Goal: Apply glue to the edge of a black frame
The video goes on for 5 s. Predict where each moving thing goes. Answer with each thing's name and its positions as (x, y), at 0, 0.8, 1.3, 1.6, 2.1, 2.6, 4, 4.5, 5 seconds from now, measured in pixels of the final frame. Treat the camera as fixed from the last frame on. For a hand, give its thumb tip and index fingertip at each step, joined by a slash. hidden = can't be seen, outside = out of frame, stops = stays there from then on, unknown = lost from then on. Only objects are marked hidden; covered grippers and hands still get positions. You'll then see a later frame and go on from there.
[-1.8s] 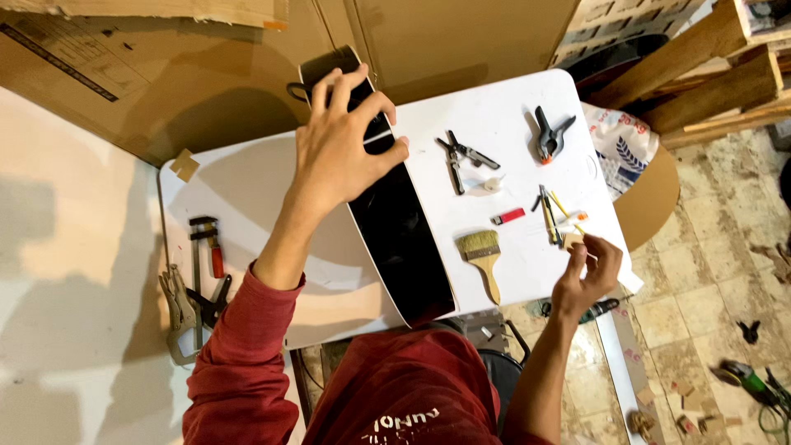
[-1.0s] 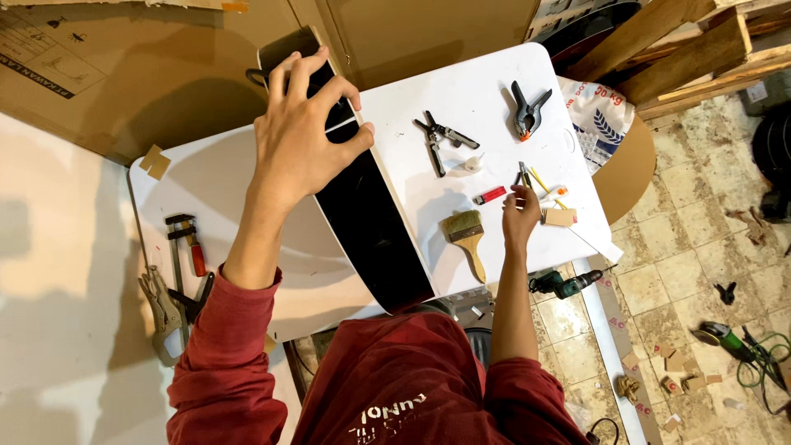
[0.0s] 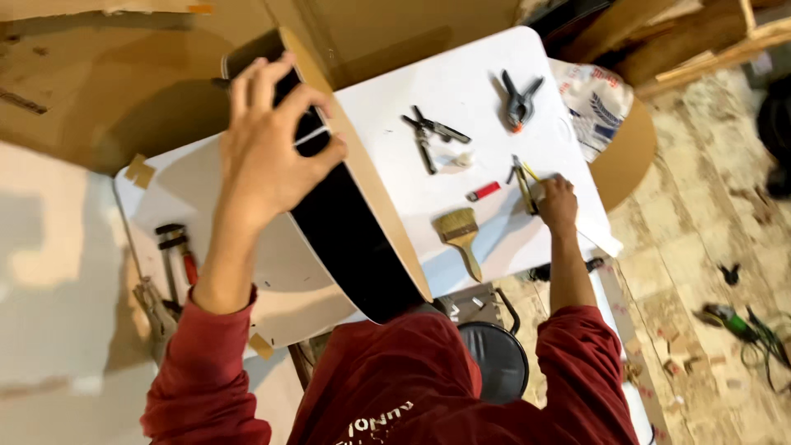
black curved frame with pale edges: (336, 198) (323, 193) (323, 200) stops
small white glue bottle with long nozzle: hidden (530, 172) (362, 169) (356, 176) (375, 221) (426, 228) (405, 273) (386, 239) (350, 238)
right hand: (548, 199)/(543, 181) (514, 166)/(517, 164) (347, 174)/(349, 155) (350, 190)/(351, 158) (377, 253)/(368, 190) (423, 221)/(430, 218) (363, 282)/(407, 219) (372, 221)/(374, 183) (317, 256)/(347, 167)

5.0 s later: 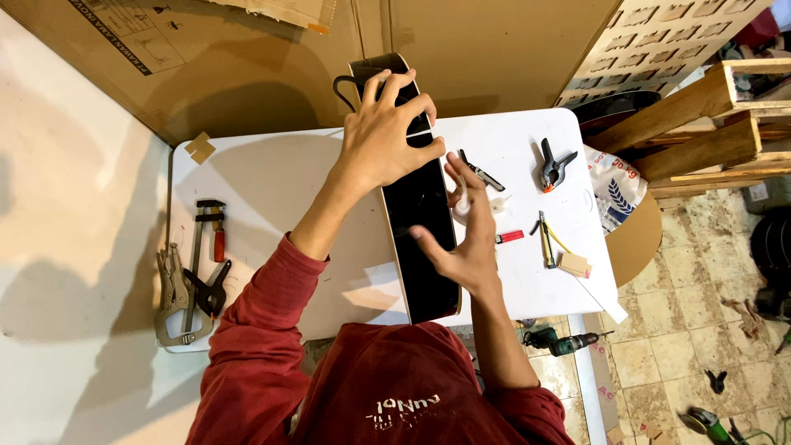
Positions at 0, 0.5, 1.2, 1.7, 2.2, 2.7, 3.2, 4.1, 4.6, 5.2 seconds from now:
small white glue bottle with long nozzle: (462, 208) (438, 243) (433, 247) (431, 245) (433, 242) (443, 242) (483, 213) (472, 198) (507, 214) (544, 232)
left hand: (441, 144)/(427, 127) (434, 142)/(423, 126) (440, 148)/(424, 126) (454, 166)/(421, 126) (440, 161)/(424, 123) (441, 159)/(423, 123) (444, 164)/(429, 126) (440, 163)/(424, 128) (445, 161)/(427, 125) (447, 161)/(428, 125)
right hand: (412, 227)/(453, 162) (379, 264)/(436, 226) (392, 245)/(433, 234) (392, 242)/(433, 234) (390, 244)/(434, 230) (392, 251)/(438, 230) (453, 211)/(472, 208) (445, 216)/(465, 194) (478, 225)/(498, 216) (541, 238)/(526, 218)

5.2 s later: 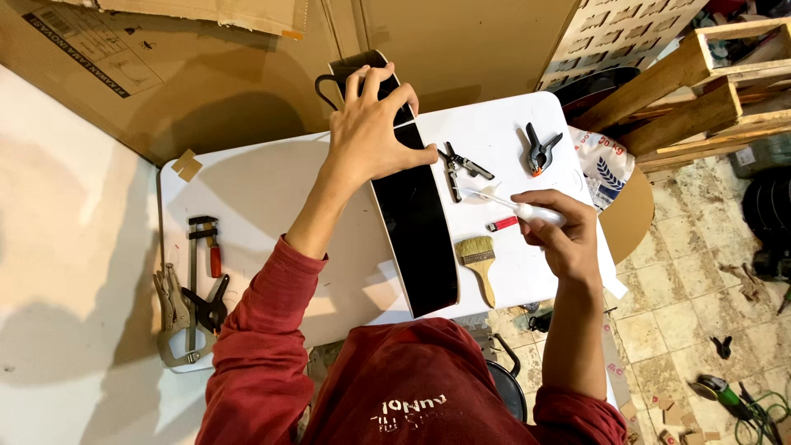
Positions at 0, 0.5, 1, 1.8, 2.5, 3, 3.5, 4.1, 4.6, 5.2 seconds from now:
small white glue bottle with long nozzle: (535, 214) (527, 205) (524, 204) (525, 208) (525, 208) (542, 197) (519, 140) (477, 121) (454, 135) (446, 147)
right hand: (533, 220)/(517, 202) (533, 214)/(503, 194) (530, 209)/(505, 192) (533, 214)/(507, 197) (532, 217)/(506, 196) (546, 205)/(522, 184) (528, 148)/(495, 133) (465, 132)/(466, 108) (442, 145)/(440, 122) (440, 153)/(430, 135)

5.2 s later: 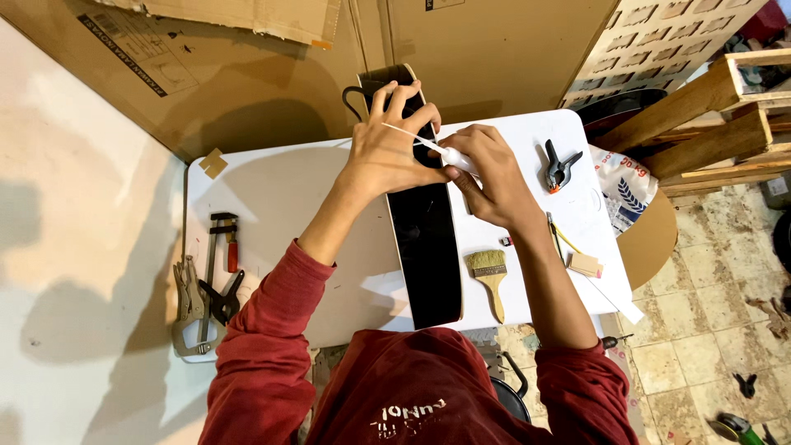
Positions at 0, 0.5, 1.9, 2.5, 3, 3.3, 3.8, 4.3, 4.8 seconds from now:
small white glue bottle with long nozzle: (457, 159) (475, 147) (477, 149) (476, 151) (472, 152) (462, 159) (482, 161) (486, 233) (483, 238)
left hand: (454, 177)/(435, 136) (457, 173)/(429, 134) (458, 174)/(427, 132) (450, 165)/(429, 132) (454, 165)/(428, 131) (444, 165)/(425, 128) stops
right hand: (451, 164)/(442, 147) (460, 152)/(458, 132) (461, 156)/(455, 144) (464, 162)/(463, 148) (460, 162)/(457, 147) (449, 166)/(444, 147) (471, 172)/(465, 156) (475, 237)/(472, 224) (470, 241)/(469, 226)

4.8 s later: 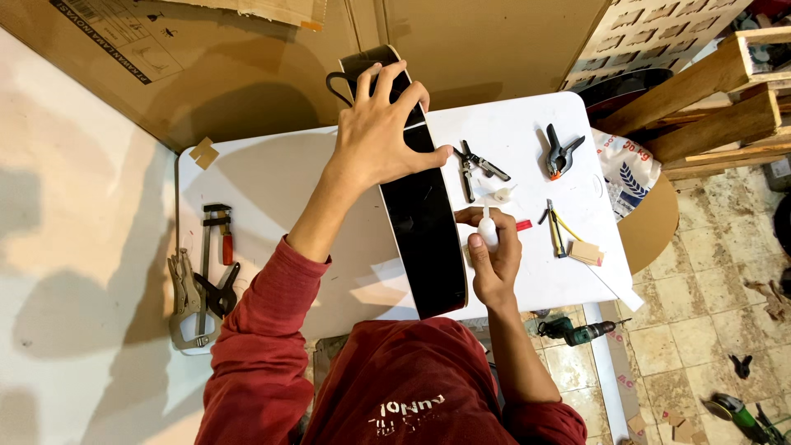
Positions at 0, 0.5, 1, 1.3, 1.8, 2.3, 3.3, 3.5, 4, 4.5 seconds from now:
small white glue bottle with long nozzle: (488, 231) (489, 229) (491, 227) (491, 227) (524, 215) (525, 229) (497, 240) (497, 239) (528, 233) (482, 234)
left hand: (449, 153)/(421, 115) (450, 155)/(422, 115) (453, 167)/(421, 115) (451, 167)/(423, 117) (451, 168)/(422, 116) stops
right hand: (475, 235)/(473, 219) (460, 218)/(478, 229) (461, 219)/(478, 226) (459, 221)/(476, 225) (493, 209)/(505, 208) (501, 232)/(518, 224) (496, 251)/(482, 231) (495, 250)/(482, 230) (523, 238)/(513, 234) (475, 244)/(464, 232)

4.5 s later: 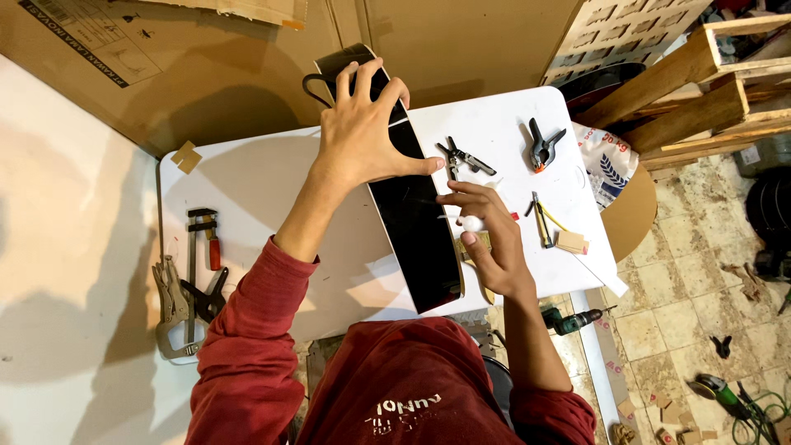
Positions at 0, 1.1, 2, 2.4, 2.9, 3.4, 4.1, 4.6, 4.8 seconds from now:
small white glue bottle with long nozzle: (471, 222) (525, 191) (473, 217) (478, 216) (469, 204) (471, 204) (467, 204) (473, 221) (473, 221)
left hand: (438, 166)/(401, 110) (443, 165)/(403, 109) (432, 169)/(395, 114) (431, 169)/(392, 115) (440, 174)/(401, 113) (433, 170)/(408, 93) (428, 173)/(407, 97) (429, 148)/(407, 94) (424, 148)/(402, 95)
right hand: (464, 233)/(453, 222) (527, 204)/(516, 190) (473, 226)/(459, 210) (476, 223)/(468, 212) (444, 211)/(455, 210) (446, 211)/(455, 208) (441, 228)/(452, 207) (446, 217)/(463, 224) (442, 213)/(456, 226)

